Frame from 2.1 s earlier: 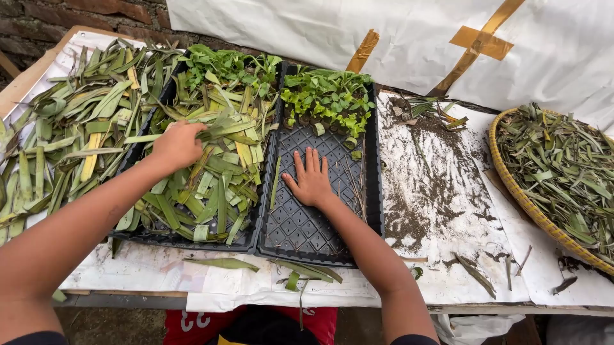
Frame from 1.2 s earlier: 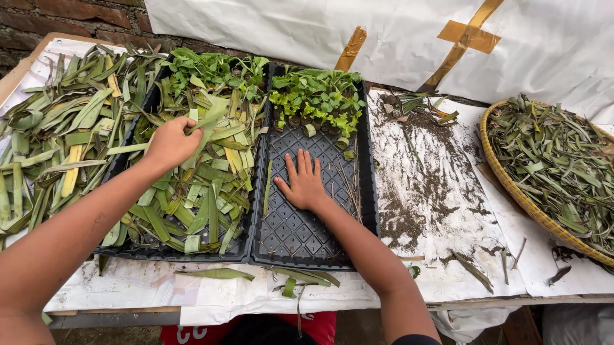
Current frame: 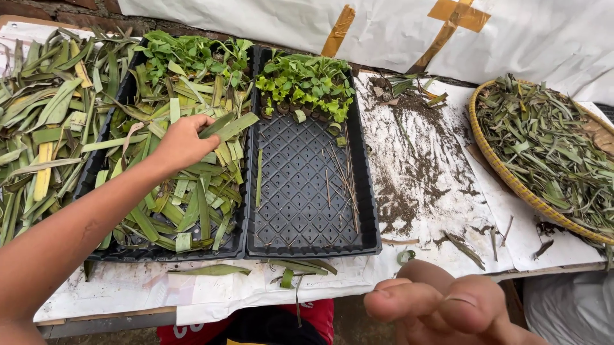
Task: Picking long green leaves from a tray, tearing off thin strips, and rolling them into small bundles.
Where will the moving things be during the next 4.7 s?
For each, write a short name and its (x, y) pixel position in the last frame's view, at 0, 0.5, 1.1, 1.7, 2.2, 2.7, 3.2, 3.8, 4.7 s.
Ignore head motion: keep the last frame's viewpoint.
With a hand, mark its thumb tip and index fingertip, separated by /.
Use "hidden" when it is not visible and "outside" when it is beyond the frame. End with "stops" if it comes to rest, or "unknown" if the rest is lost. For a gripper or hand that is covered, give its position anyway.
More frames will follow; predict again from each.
green leaf strip: (221, 126) (212, 124) (266, 145) (305, 120) (268, 139) (271, 139) (279, 144) (283, 145) (296, 157)
left hand: (218, 139)/(219, 140) (227, 124)/(221, 127) (257, 148)/(260, 146) (281, 144)/(301, 128) (278, 138)/(285, 130) (280, 140)/(284, 130) (278, 135)/(274, 130) (283, 145)/(285, 140) (286, 152)/(292, 151)
right hand: outside/(478, 336) outside (273, 139)/(265, 119) (286, 148)/(290, 168) (301, 150)/(297, 157) (296, 155)/(293, 145) (297, 154)/(297, 147) (287, 157)/(286, 157) (302, 144)/(301, 158)

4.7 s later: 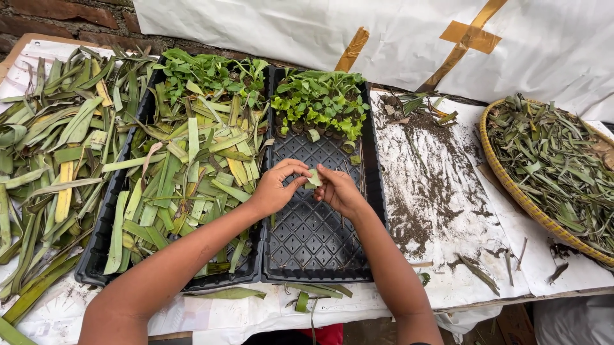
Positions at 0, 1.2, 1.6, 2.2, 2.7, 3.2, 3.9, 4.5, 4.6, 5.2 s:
green leaf strip: (313, 178) (305, 167) (304, 168) (304, 171) (304, 165) (299, 166) stops
left hand: (304, 174)/(310, 173) (299, 174)/(285, 146) (299, 176)/(285, 148) (304, 178)/(285, 149) (304, 179)/(288, 143) (300, 174)/(287, 145) (297, 174)/(285, 147) (300, 174)/(287, 150) stops
right hand: (318, 165)/(317, 179) (303, 179)/(312, 163) (300, 181)/(308, 169) (303, 181)/(305, 176) (309, 175)/(311, 170) (308, 175)/(313, 170) (304, 179)/(306, 171) (307, 176)/(308, 167) (311, 173)/(310, 167) (328, 165)/(328, 156)

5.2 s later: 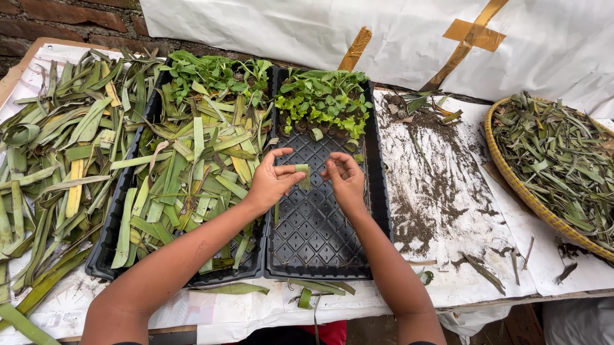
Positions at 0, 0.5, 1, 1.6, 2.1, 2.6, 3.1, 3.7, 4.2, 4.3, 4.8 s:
left hand: (303, 174)/(291, 152) (305, 177)/(293, 153) (303, 175)/(287, 144) (301, 173)/(286, 143) (300, 172)/(286, 145) (302, 172)/(302, 166) (305, 173)/(309, 173) stops
right hand: (330, 163)/(329, 155) (309, 176)/(310, 168) (309, 174)/(315, 163) (304, 177)/(312, 167) (302, 180)/(316, 160) (308, 180)/(320, 157) (311, 179)/(322, 157) (309, 181)/(319, 160) (354, 173)/(355, 171) (367, 183)/(369, 183) (363, 179)/(367, 179)

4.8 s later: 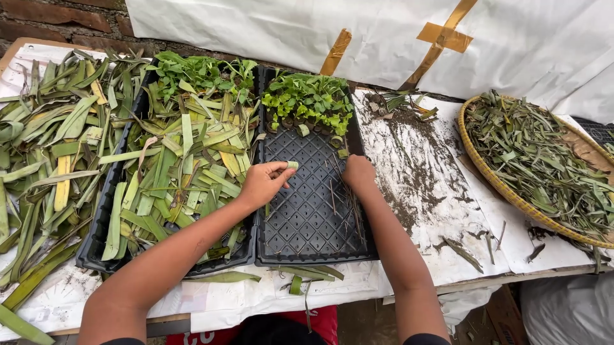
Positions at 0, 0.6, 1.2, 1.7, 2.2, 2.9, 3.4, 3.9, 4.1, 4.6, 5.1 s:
green leaf strip: (293, 165) (292, 165) (289, 133) (290, 141) (294, 144) (296, 147) (302, 152) (304, 157) stops
thin brown stick: hidden (353, 161) (347, 177) hidden hidden hidden hidden hidden hidden hidden (355, 177)
left hand: (293, 171)/(294, 168) (292, 169)/(294, 165) (288, 136)/(291, 137) (289, 145)/(290, 144) (293, 148)/(293, 145) (294, 153)/(295, 146) (299, 159)/(301, 155) (300, 163)/(304, 160) (300, 164)/(305, 162) (300, 156)/(304, 155) (301, 161)/(305, 157)
right hand: (348, 173)/(351, 173) (355, 169)/(356, 177) (350, 173)/(347, 174) (295, 166)/(293, 164) (306, 154)/(302, 153) (306, 158)/(304, 153) (308, 165)/(306, 162) (307, 169)/(306, 168) (307, 169)/(306, 168) (311, 161)/(308, 158) (310, 159)/(310, 158)

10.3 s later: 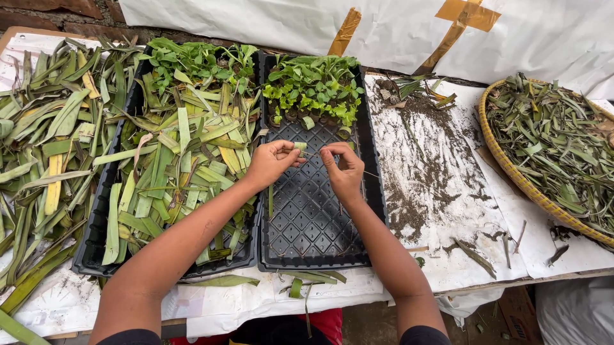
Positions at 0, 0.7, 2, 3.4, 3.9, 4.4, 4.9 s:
thin brown stick: (363, 172) (363, 177) (341, 143) (348, 158) (340, 168) (343, 164) (346, 150)
right hand: (322, 150)/(322, 150) (337, 149)/(328, 145) (318, 149)/(313, 145) (307, 154)/(310, 152) stops

